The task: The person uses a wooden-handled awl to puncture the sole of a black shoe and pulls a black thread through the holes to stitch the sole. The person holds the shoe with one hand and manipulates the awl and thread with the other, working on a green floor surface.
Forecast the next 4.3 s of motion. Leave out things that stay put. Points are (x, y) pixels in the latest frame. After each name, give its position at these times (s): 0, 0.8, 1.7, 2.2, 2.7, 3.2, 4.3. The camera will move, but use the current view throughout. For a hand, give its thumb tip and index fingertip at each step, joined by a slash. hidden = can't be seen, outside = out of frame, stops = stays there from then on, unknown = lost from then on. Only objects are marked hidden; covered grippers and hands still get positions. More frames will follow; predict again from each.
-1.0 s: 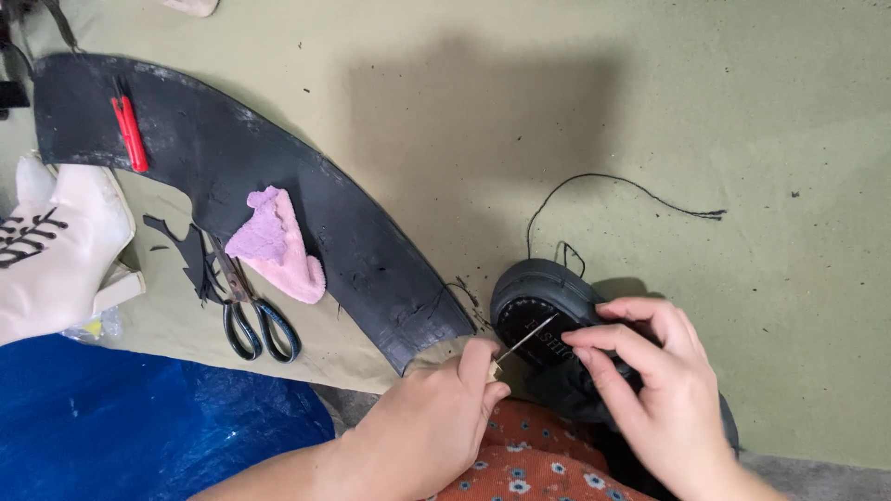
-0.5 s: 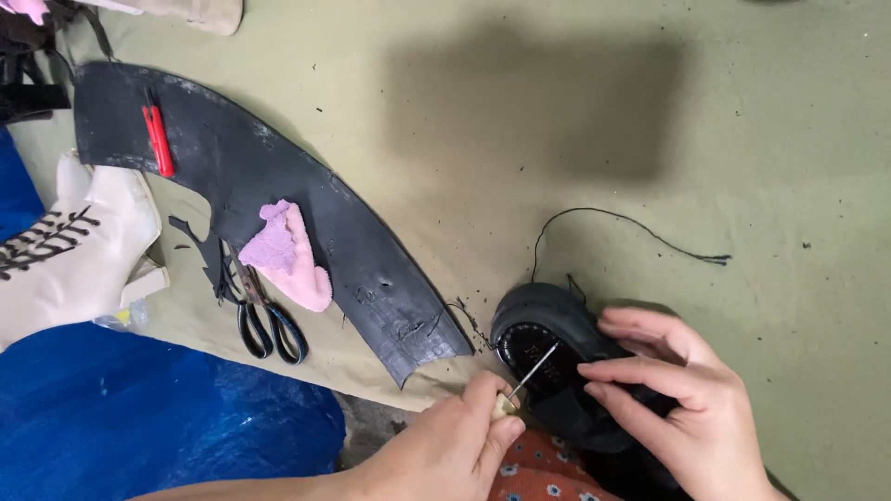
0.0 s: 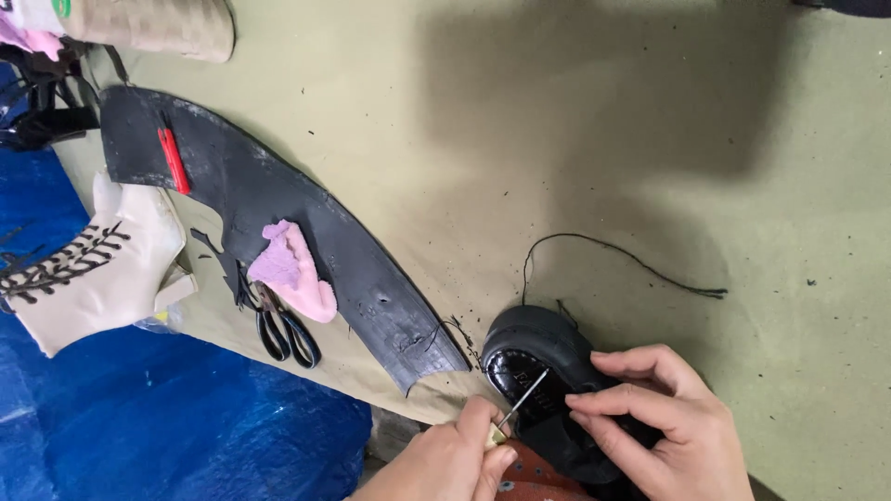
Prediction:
wooden-handled awl: (500, 427) (502, 418) (512, 404) (518, 400) (530, 416) (533, 404) (532, 422)
black thick-soled shoe: (571, 401) (569, 391) (579, 387) (581, 391) (582, 404) (585, 403) outside
left hand: (508, 455)/(495, 436) (514, 439)/(495, 416) (528, 430)/(501, 411) (529, 427)/(501, 411) (547, 435)/(521, 433) (546, 426)/(516, 409) (532, 455)/(506, 437)
right hand: (583, 412)/(573, 401) (589, 405)/(581, 396) (595, 402)/(589, 396) (602, 404)/(594, 400) (603, 411)/(596, 402) (603, 413)/(596, 404) (603, 448)/(617, 392)

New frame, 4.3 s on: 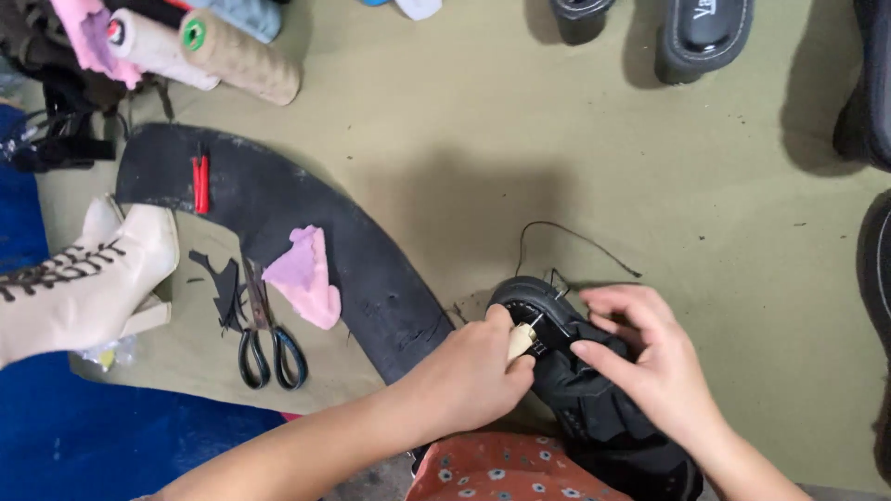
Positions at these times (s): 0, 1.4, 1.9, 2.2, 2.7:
wooden-handled awl: (525, 334) (390, 343) (396, 330) stops
black thick-soled shoe: (588, 387) (433, 391) (439, 379) stops
black thread: (560, 228) (530, 265) (492, 240) (494, 263) (493, 278)
left hand: (527, 358)/(504, 354) (392, 365)/(389, 341) (396, 350)/(395, 329) stops
right hand: (578, 344)/(584, 302) (496, 262)/(502, 294) (437, 192)/(428, 211) (462, 271)/(447, 255) (462, 287)/(454, 295)

